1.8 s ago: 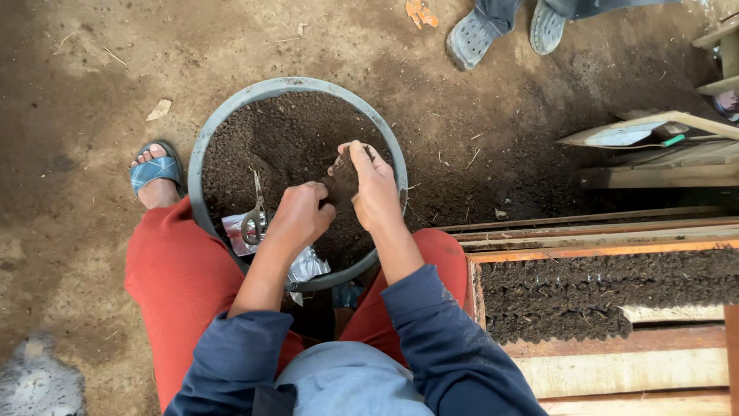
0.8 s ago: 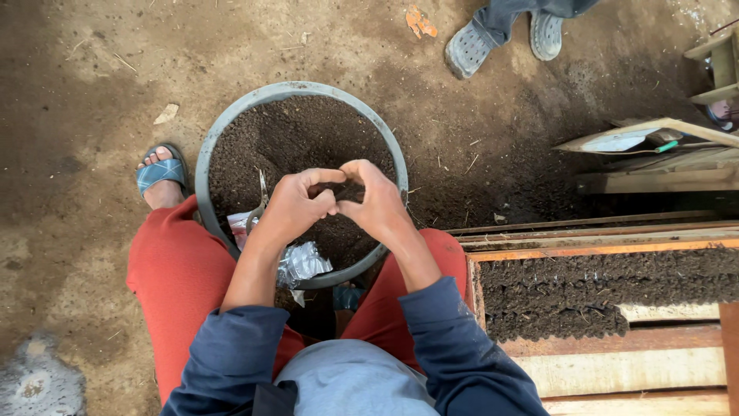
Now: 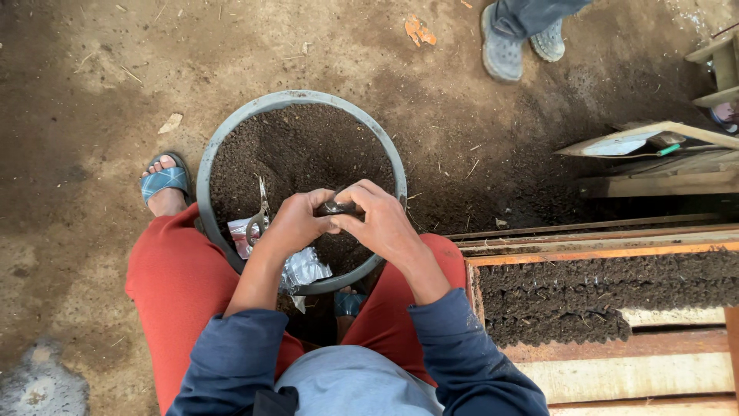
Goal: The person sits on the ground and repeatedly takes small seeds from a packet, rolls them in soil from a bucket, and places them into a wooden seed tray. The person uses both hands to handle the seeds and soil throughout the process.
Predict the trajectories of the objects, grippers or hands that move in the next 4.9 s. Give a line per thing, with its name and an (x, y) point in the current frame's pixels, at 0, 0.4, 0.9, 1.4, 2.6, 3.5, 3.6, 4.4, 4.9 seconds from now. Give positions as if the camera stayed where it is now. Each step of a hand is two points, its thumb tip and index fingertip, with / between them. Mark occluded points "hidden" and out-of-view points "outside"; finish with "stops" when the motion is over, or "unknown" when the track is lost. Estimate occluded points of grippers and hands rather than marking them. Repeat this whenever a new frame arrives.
small clear plastic seedling bag: (336, 207) (328, 198) (347, 213) (362, 223) (612, 306) hidden hidden hidden hidden
small clear plastic seedling bag: hidden hidden hidden hidden (291, 223) (291, 223) (291, 223) (309, 210) (294, 216)
left hand: (340, 218)/(340, 199) (342, 214)/(332, 195) (360, 228)/(356, 211) (367, 248)/(370, 225) (549, 354)/(584, 334) (287, 202)/(291, 177) (288, 197)/(283, 178) (302, 191)/(305, 186) (283, 205)/(296, 210)
right hand: (334, 221)/(340, 207) (350, 190)/(351, 172) (370, 151)/(369, 180) (357, 240)/(354, 223) (622, 294)/(610, 310) (333, 194)/(332, 187) (336, 191)/(342, 188) (313, 205)/(321, 201) (298, 216)/(307, 167)

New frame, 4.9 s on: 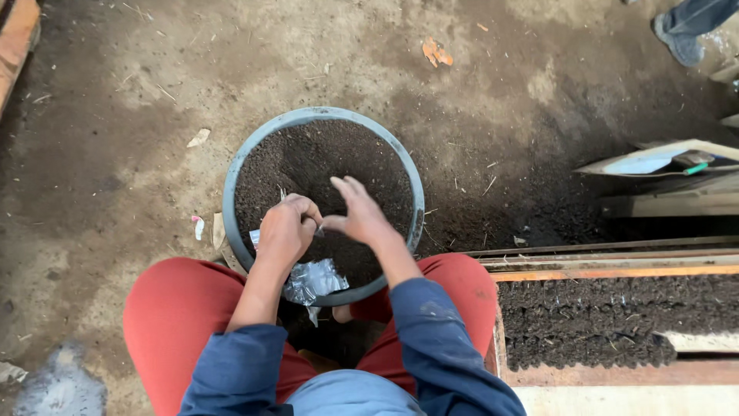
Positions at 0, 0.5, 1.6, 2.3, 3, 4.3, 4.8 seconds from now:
small clear plastic seedling bag: (320, 228) (347, 226) (346, 215) (711, 320) (644, 324) hidden hidden
stack of clear plastic bags: (314, 281) (314, 281) (314, 281) (314, 281) (314, 281) (341, 232) (328, 242)
left hand: (309, 217)/(322, 222) (346, 223)/(354, 215) (334, 233)/(342, 201) (545, 307)/(564, 306) (577, 332)/(584, 322) (321, 201)/(318, 203) (315, 201)/(324, 219)
right hand: (323, 228)/(333, 181) (369, 165)/(359, 167) (349, 220)/(345, 194) (677, 319)/(702, 303) (645, 308)/(640, 328) (344, 203)/(348, 220) (327, 206)/(332, 227)

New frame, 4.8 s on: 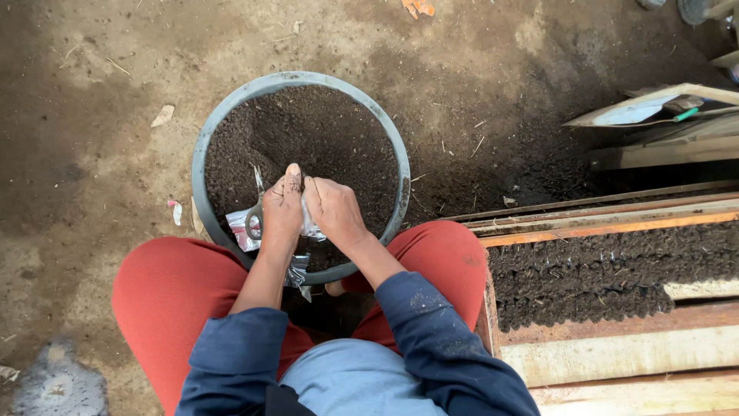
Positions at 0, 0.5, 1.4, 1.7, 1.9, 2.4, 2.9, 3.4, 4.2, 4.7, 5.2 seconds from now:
small clear plastic seedling bag: hidden hidden hidden (318, 199) (319, 198) (320, 193) (333, 193) (334, 188) (339, 184) (497, 198) (695, 300)
left hand: (295, 175)/(306, 194) (300, 198)/(290, 204) (303, 193)/(301, 191) (313, 193)/(311, 195) (307, 185)/(313, 194) (307, 186)/(309, 182) (328, 192)/(336, 190) (336, 195)/(335, 181) (346, 200)/(346, 186) (415, 200)/(423, 190) (610, 333)/(634, 328)
right hand: (307, 181)/(314, 202) (312, 182)/(305, 169) (326, 233)/(325, 230) (322, 194)/(326, 184) (326, 190)/(327, 185) (324, 185)/(321, 181) (349, 138)/(348, 137) (347, 143)/(337, 145) (336, 194)/(332, 165) (490, 210)/(496, 180) (687, 305)/(697, 293)

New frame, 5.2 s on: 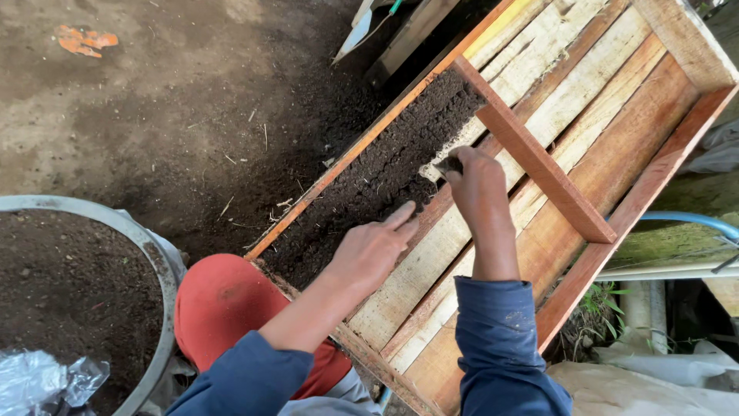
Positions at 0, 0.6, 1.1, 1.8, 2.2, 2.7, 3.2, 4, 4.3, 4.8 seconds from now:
small clear plastic seedling bag: (449, 166) (423, 170) hidden hidden hidden hidden hidden hidden hidden hidden
small clear plastic seedling bag: hidden (77, 380) (77, 380) (77, 380) (77, 380) (56, 363) (70, 358) (21, 375) (40, 349) (17, 360)
left hand: (400, 246)/(415, 227) (251, 265)/(262, 240) (118, 363)/(101, 345) (97, 350)/(99, 347) (103, 353)/(85, 341) (62, 360)/(40, 347) (47, 342)/(63, 346) (18, 363)/(40, 351) (48, 341)/(61, 323) (40, 355)/(46, 327)
right hand: (447, 175)/(447, 160) (408, 170)/(422, 152) (110, 285)/(99, 284) (93, 277)/(94, 276) (150, 399)/(138, 404) (81, 333)/(74, 331) (70, 331)/(70, 321) (65, 310)/(59, 283) (40, 274)/(47, 273) outside

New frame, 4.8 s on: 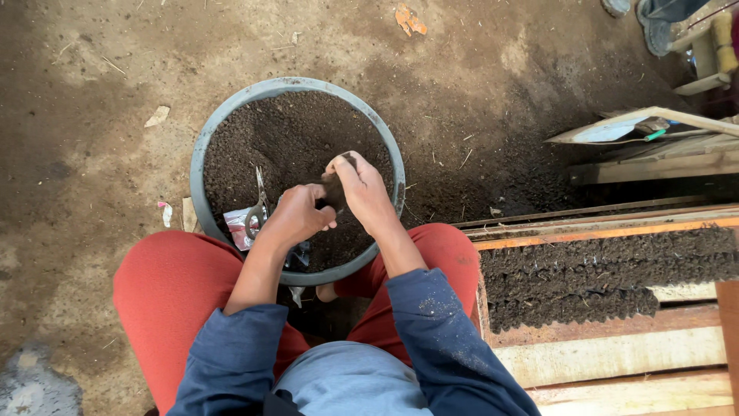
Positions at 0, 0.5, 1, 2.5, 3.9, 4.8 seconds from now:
small clear plastic seedling bag: (329, 203) (328, 196) (332, 204) (666, 297) hidden hidden
small clear plastic seedling bag: hidden hidden hidden hidden (287, 197) (297, 216)
left hand: (330, 208)/(332, 193) (331, 215)/(332, 195) (349, 215)/(342, 193) (589, 342)/(609, 323) (286, 196)/(281, 195) (296, 191)/(295, 200)
right hand: (337, 157)/(327, 167) (342, 202)/(333, 191) (365, 143)/(359, 162) (647, 308)/(656, 298) (323, 178)/(334, 178) (301, 194)/(300, 201)

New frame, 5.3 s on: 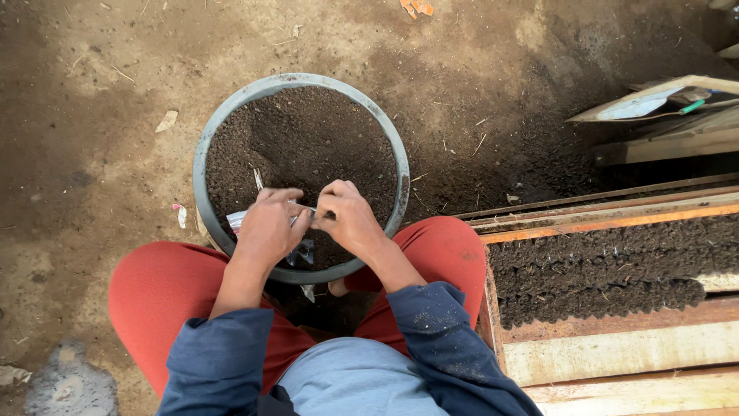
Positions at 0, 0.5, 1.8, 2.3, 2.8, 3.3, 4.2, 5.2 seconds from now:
small clear plastic seedling bag: (306, 211) (311, 208) (328, 191) (337, 200) (341, 203) (593, 217) (681, 281) hidden
left hand: (306, 212)/(306, 216) (300, 197)/(311, 198) (336, 206)/(335, 191) (353, 207)/(340, 183) (363, 218)/(365, 197) (418, 208)/(424, 194) (612, 334)/(629, 320) (325, 226)/(325, 203)
right hand: (312, 222)/(319, 218) (308, 193)/(312, 169) (340, 194)/(328, 169) (370, 130)/(362, 155) (342, 221)/(335, 178) (585, 227)/(598, 205) (701, 259)/(694, 278) (331, 225)/(333, 220)

